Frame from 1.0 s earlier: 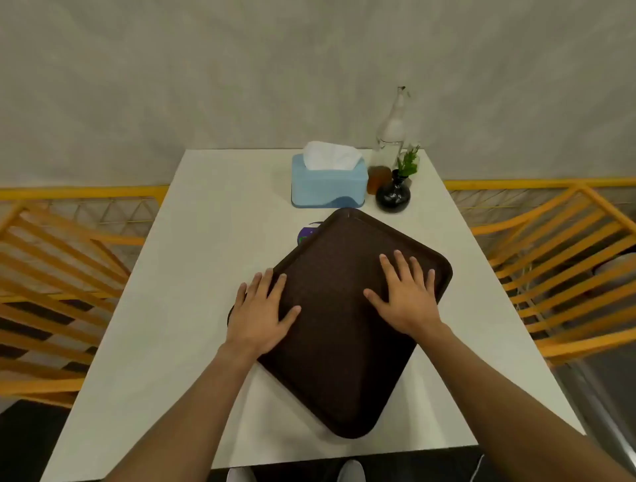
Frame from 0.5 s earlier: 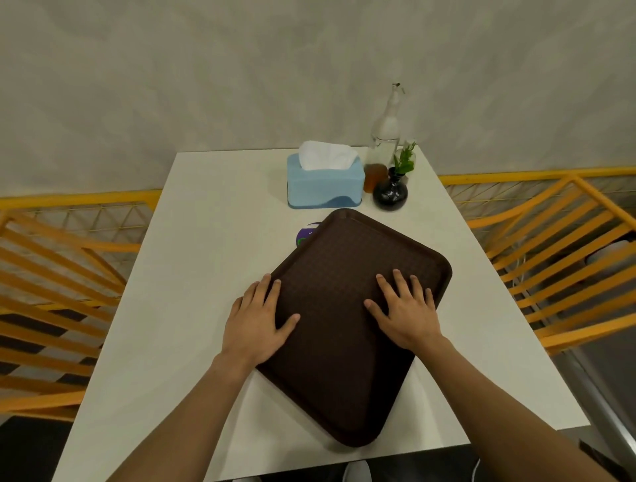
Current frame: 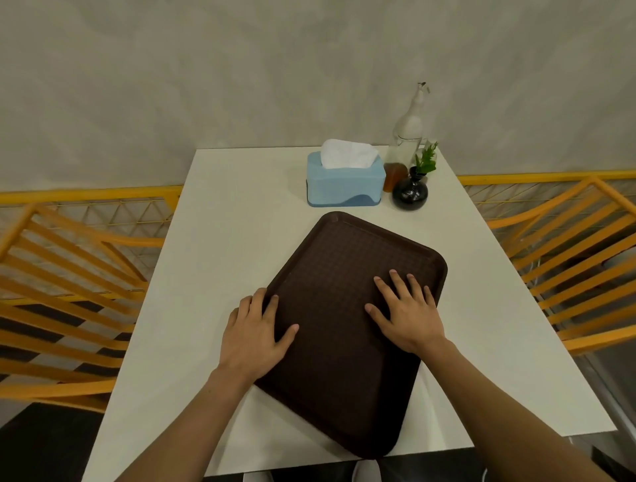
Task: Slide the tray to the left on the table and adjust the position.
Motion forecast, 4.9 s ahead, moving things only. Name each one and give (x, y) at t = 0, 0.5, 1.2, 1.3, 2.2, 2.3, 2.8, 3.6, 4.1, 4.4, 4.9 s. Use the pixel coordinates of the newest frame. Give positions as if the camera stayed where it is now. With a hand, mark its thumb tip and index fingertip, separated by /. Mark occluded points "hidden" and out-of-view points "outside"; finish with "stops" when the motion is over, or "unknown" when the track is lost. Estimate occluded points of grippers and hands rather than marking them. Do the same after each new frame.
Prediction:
dark brown tray: (347, 321) (304, 319) (284, 319) (283, 316) (239, 298) (237, 296) (238, 310) (238, 304) (236, 307) (231, 309) (227, 289)
left hand: (295, 323)/(273, 300) (246, 333)/(227, 307) (226, 314)/(212, 276) (223, 315)/(208, 278) (176, 313)/(143, 286) (174, 311)/(145, 283) (174, 328)/(145, 295) (175, 323)/(148, 291) (175, 324)/(147, 291) (165, 315)/(144, 284) (257, 246)/(235, 213)
right hand: (369, 303)/(378, 276) (356, 290)/(370, 268) (356, 316)/(369, 300) (354, 312)/(366, 296) (294, 272)/(314, 255) (286, 284)/(306, 261) (283, 312)/(312, 282) (282, 311)/(311, 282) (281, 309)/(310, 281) (291, 298)/(316, 278) (342, 244)/(356, 228)

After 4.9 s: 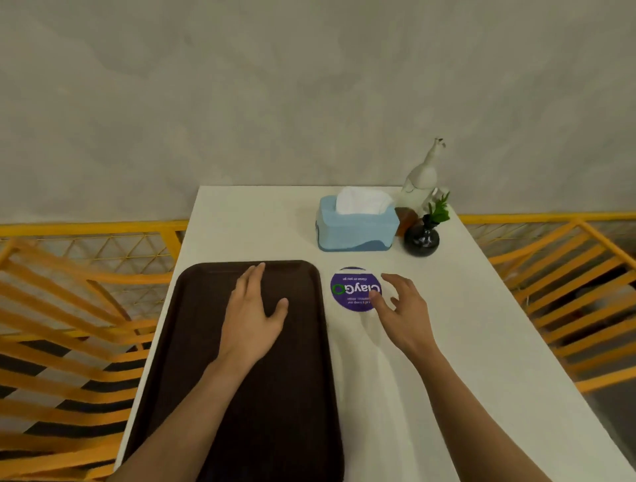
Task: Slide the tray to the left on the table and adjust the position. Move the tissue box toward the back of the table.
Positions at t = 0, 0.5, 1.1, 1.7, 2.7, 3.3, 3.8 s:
light blue tissue box: (357, 223) (364, 212) (361, 213) (315, 195) (228, 179) (228, 182) (231, 176)
left hand: (285, 296)/(261, 260) (361, 229)/(318, 203) (360, 230)/(334, 203) (311, 211)/(285, 181) (215, 194)/(192, 170) (221, 196)/(199, 174) (219, 189)/(196, 169)
right hand: (370, 291)/(382, 273) (383, 223)/(403, 200) (378, 232)/(395, 207) (333, 212)/(350, 188) (246, 194)/(267, 173) stops

